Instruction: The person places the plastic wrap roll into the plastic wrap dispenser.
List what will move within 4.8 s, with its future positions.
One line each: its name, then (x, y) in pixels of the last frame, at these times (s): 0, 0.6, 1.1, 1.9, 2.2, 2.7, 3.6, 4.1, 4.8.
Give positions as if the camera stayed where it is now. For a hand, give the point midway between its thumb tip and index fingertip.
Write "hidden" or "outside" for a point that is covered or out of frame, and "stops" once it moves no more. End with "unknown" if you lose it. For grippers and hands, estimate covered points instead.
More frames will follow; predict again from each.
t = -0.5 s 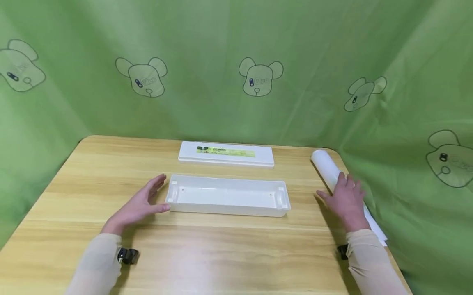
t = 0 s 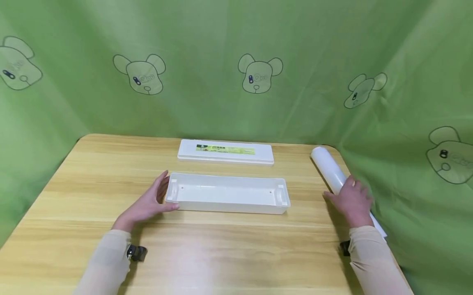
white plastic wrap roll: (347, 190) (347, 189) (347, 189) (335, 180) (331, 180) (323, 179) (307, 171) (300, 169) (285, 170)
right hand: (348, 185) (352, 189) (351, 188) (335, 177) (332, 177) (326, 176) (314, 170) (309, 168) (293, 170)

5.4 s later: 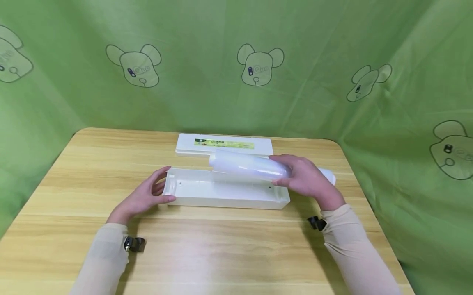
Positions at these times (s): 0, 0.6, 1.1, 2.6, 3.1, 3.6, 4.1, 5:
white plastic wrap roll: (272, 170) (258, 171) (247, 172) (229, 179) (228, 182) (227, 183) (227, 185) (227, 187)
right hand: (282, 170) (269, 170) (258, 172) (241, 179) (241, 182) (240, 183) stops

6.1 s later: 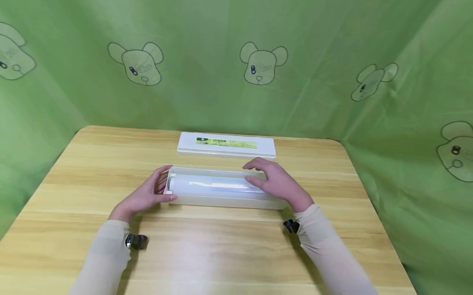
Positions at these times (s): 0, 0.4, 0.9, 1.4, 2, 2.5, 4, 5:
right hand: (256, 173) (266, 166) (279, 155) (283, 149) (285, 146) (280, 147) (278, 147) (283, 150)

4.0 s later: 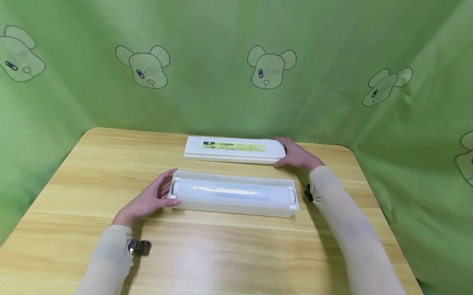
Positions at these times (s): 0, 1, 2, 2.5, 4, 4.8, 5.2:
white dispenser lid with green label: (234, 148) (235, 149) (239, 152) (238, 151) (239, 157) (235, 161) (236, 160)
left hand: (190, 184) (190, 184) (190, 184) (190, 184) (190, 184) (196, 152) (197, 152)
right hand: (285, 152) (290, 155) (296, 157) (297, 156) (299, 164) stops

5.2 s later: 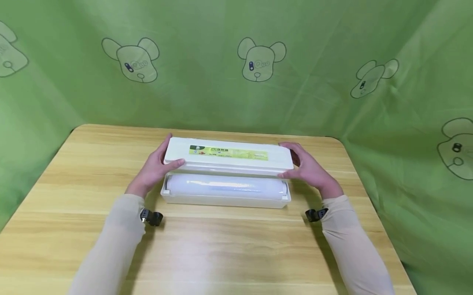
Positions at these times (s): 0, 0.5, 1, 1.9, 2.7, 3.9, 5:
white dispenser lid with green label: (228, 154) (228, 156) (227, 160) (226, 171) (225, 176) stops
left hand: (189, 146) (187, 150) (186, 155) (187, 168) (188, 173) (186, 178) (185, 179)
right hand: (289, 159) (292, 159) (293, 164) (293, 173) (289, 179) (291, 184) (291, 185)

